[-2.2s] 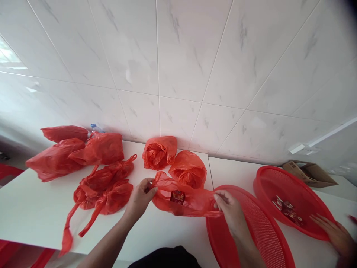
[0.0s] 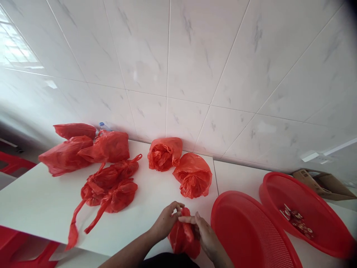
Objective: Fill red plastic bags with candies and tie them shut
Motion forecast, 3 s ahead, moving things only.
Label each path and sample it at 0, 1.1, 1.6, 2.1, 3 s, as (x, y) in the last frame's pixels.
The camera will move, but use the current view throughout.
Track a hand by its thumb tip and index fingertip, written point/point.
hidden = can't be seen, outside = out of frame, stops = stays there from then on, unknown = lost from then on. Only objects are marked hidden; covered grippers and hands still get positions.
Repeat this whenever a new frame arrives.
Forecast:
red plastic bag: (184, 235) (172, 231) (176, 227) (151, 207) (113, 176)
left hand: (178, 214)/(179, 215) (143, 229)/(145, 230) (174, 245)/(179, 224) unknown
right hand: (194, 215)/(183, 220) (194, 223)/(191, 221) unknown

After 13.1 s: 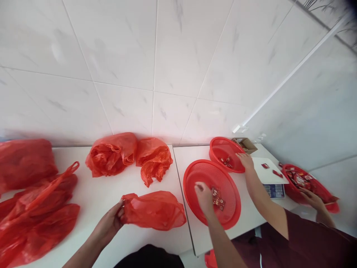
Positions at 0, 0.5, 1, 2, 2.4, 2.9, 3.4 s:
red plastic bag: (153, 210) (154, 207) (156, 207) (156, 212) (153, 211) (151, 210) (146, 216)
handful of wrapped candies: (217, 199) (210, 193) (206, 194) (154, 211) (151, 206) (149, 206) (137, 213)
left hand: (126, 200)/(124, 208) (126, 201)/(130, 201) (128, 201)/(131, 201) (130, 207)/(129, 218) (128, 207)/(132, 206) (123, 196)/(125, 188) (106, 213)/(116, 202)
right hand: (195, 189)/(193, 185) (205, 194)/(208, 185) (205, 192)/(204, 186) (163, 199)/(161, 199) (176, 206)/(176, 199) (182, 197)/(183, 201) (180, 196)/(179, 193)

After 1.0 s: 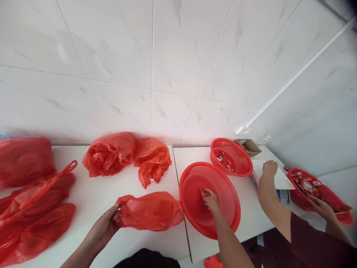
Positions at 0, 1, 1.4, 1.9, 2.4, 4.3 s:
red plastic bag: (151, 211) (150, 216) (147, 215) (144, 214) (137, 222) (142, 214)
handful of wrapped candies: (205, 198) (149, 215) (144, 209) (141, 210) (127, 219) hidden
left hand: (122, 203)/(125, 203) (122, 211)/(122, 221) (121, 210)/(126, 208) (115, 198)/(119, 190) (95, 217)/(107, 205) unknown
right hand: (203, 195)/(203, 189) (159, 202)/(157, 201) (171, 210)/(172, 202) (178, 201)/(179, 205) (175, 201)/(174, 198) (155, 194)/(151, 194)

